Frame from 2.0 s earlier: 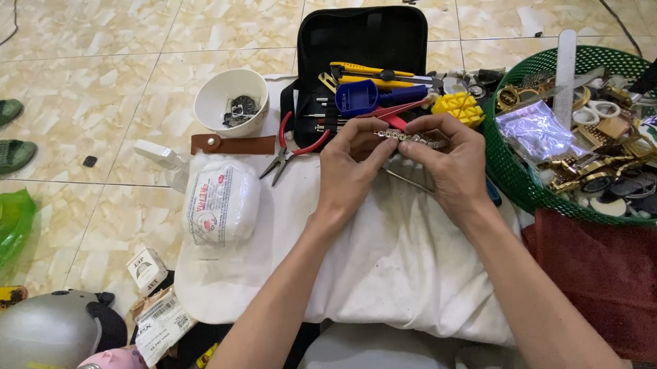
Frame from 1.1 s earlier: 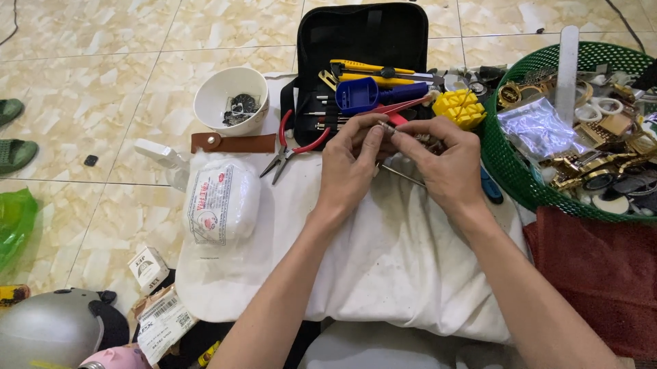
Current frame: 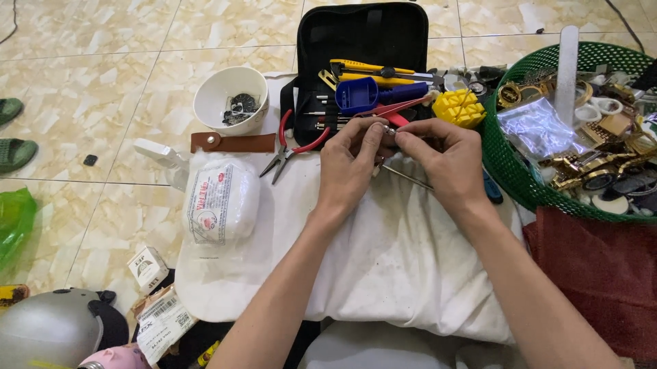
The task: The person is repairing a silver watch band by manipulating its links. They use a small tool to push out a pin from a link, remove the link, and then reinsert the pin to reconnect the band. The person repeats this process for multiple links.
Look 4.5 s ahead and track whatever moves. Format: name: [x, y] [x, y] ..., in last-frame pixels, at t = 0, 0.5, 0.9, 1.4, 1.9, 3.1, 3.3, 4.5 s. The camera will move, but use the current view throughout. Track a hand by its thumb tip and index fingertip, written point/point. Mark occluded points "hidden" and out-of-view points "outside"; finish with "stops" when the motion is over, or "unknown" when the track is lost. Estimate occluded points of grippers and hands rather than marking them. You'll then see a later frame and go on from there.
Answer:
silver link watch band: [391, 131] [405, 138] [390, 130] [392, 136] [404, 157] [341, 142] [350, 127] [352, 158]
pink tweezers: [398, 106] [398, 106] [398, 106] [398, 106] [398, 106] [398, 106] [398, 106] [400, 132]
left hand: [379, 124]/[390, 121] [376, 129]/[387, 121] [379, 131]/[387, 119] [387, 132]/[389, 120] [392, 132]/[393, 114] [345, 107]/[352, 107] [355, 116]/[360, 116] [360, 138]/[364, 132]

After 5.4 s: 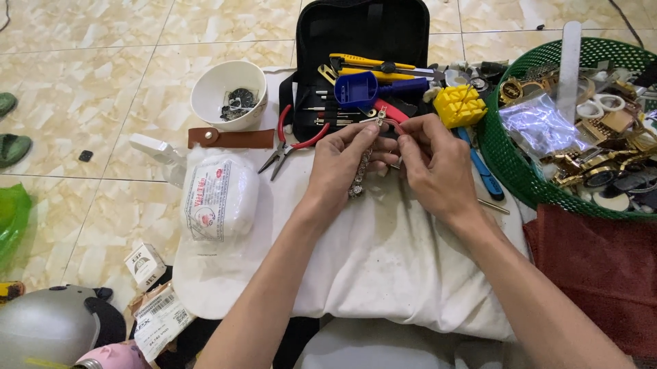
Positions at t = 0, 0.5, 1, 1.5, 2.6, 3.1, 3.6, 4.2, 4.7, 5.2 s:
silver link watch band: [365, 157] [365, 158] [366, 159] [381, 163] [377, 161] [381, 162] [380, 162] [375, 161] [383, 160] [386, 136]
pink tweezers: [400, 130] [401, 133] [402, 137] [402, 129] [401, 128] [403, 128] [402, 128] [402, 141] [418, 152] [400, 151]
left hand: [374, 127]/[384, 125] [371, 126]/[385, 129] [378, 129]/[382, 128] [376, 130]/[380, 123] [373, 129]/[380, 124] [377, 129]/[380, 123] [377, 130]/[380, 122] [384, 138]/[379, 122] [404, 154]/[396, 130] [380, 133]/[384, 127]
right hand: [406, 138]/[399, 129] [405, 142]/[399, 131] [402, 138]/[396, 130] [409, 137]/[402, 131] [410, 135]/[402, 131] [408, 135]/[401, 132] [407, 133]/[401, 130] [405, 136]/[403, 119] [403, 134]/[392, 123] [410, 125]/[402, 125]

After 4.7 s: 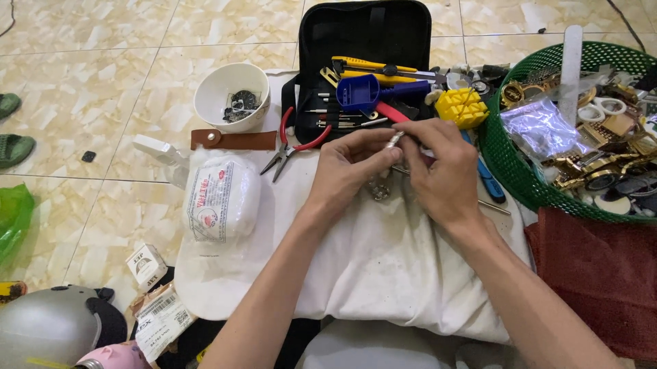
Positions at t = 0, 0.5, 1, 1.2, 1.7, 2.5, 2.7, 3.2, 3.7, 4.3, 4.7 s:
silver link watch band: [384, 162] [387, 138] [388, 136] [388, 135] [389, 135] [392, 149] [392, 143] [379, 147] [377, 154] [377, 151] [379, 148]
pink tweezers: [419, 154] [401, 154] stops
left hand: [404, 156]/[397, 132] [381, 135]/[385, 129] [379, 132]/[385, 131] [377, 131]/[385, 131] [377, 134]/[384, 134] [403, 157]/[396, 145] [393, 147]/[392, 143] [396, 154]/[390, 138] [393, 156]/[392, 139] [393, 152]/[392, 136] [394, 151]/[396, 138]
right hand: [404, 136]/[393, 126] [411, 127]/[403, 127] [414, 129]/[401, 122] [415, 128]/[400, 123] [411, 137]/[402, 124] [412, 130]/[402, 123] [411, 137]/[404, 117] [412, 140]/[398, 128] [411, 141]/[397, 131] [412, 141]/[398, 134] [403, 148]/[397, 133]

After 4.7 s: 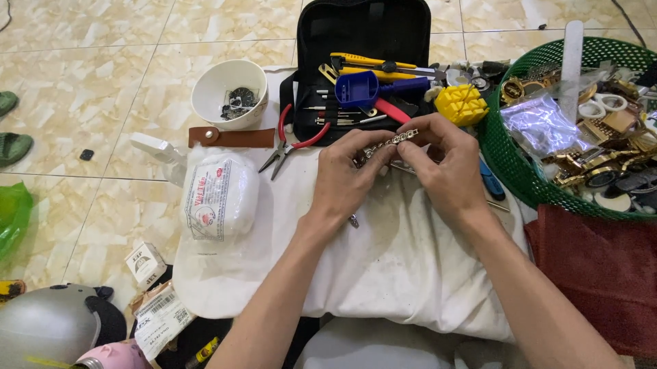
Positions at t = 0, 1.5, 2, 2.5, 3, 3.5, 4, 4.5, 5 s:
silver link watch band: [380, 147] [382, 149] [384, 149] [383, 149] [383, 149] [392, 141] stops
right hand: [404, 147]/[397, 132] [404, 145]/[389, 129] [403, 141]/[387, 129] [406, 140]/[391, 127] [406, 139]/[393, 126] [405, 139]/[395, 124] [408, 140]/[401, 117] [410, 140]/[394, 128] [410, 143]/[389, 132]

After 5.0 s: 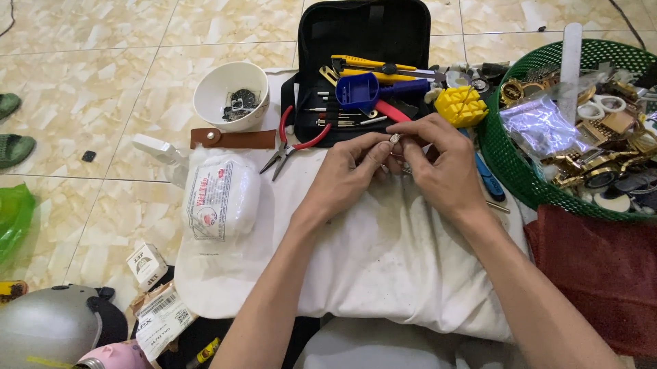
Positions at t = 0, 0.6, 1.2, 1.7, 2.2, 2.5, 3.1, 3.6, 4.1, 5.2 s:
silver link watch band: [394, 140] [394, 142] [393, 138] [395, 135] [395, 134] [394, 134] [390, 134] [380, 137] [401, 127] [408, 121]
left hand: [389, 144]/[402, 145] [386, 142]/[403, 144] [392, 148]/[397, 142] [387, 139]/[396, 139] [383, 136]/[394, 139] [383, 135]/[394, 143] [379, 132]/[392, 143] [383, 135]/[383, 132] [416, 89]/[415, 85] [515, 109]/[505, 107]
right hand: [409, 143]/[388, 132] [404, 145]/[390, 135] [409, 138]/[398, 131] [408, 131]/[396, 128] [411, 127]/[397, 126] [408, 126]/[399, 127] [410, 123]/[400, 133] [393, 152]/[401, 106] [385, 149]/[413, 95] [412, 138]/[415, 137]

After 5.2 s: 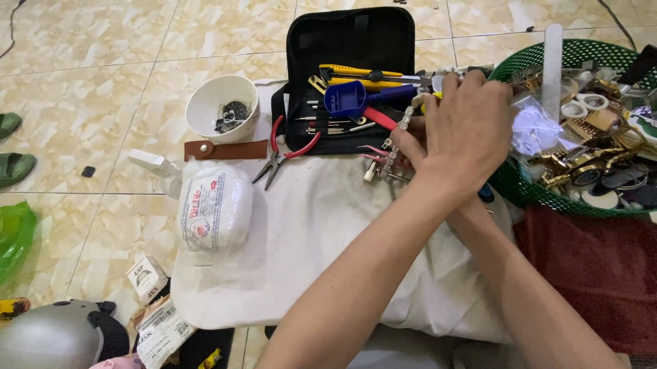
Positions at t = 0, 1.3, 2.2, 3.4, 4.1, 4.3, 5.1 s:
silver link watch band: [403, 123] [413, 126] [410, 127] [396, 142] [405, 125] [405, 126] [400, 129]
small clear plastic bag: [532, 127] [349, 150] [351, 179] hidden hidden hidden hidden
left hand: [508, 109]/[498, 107] [352, 139]/[348, 128] [363, 143]/[370, 139] [383, 131]/[395, 136] [396, 142]/[395, 133] [395, 143]/[393, 131] [402, 147]/[394, 126]
right hand: [408, 140]/[410, 138] [427, 117]/[436, 118] [414, 119]/[430, 121] [402, 135]/[409, 137] [399, 136]/[407, 132] [399, 136]/[405, 129] [403, 134]/[416, 102]

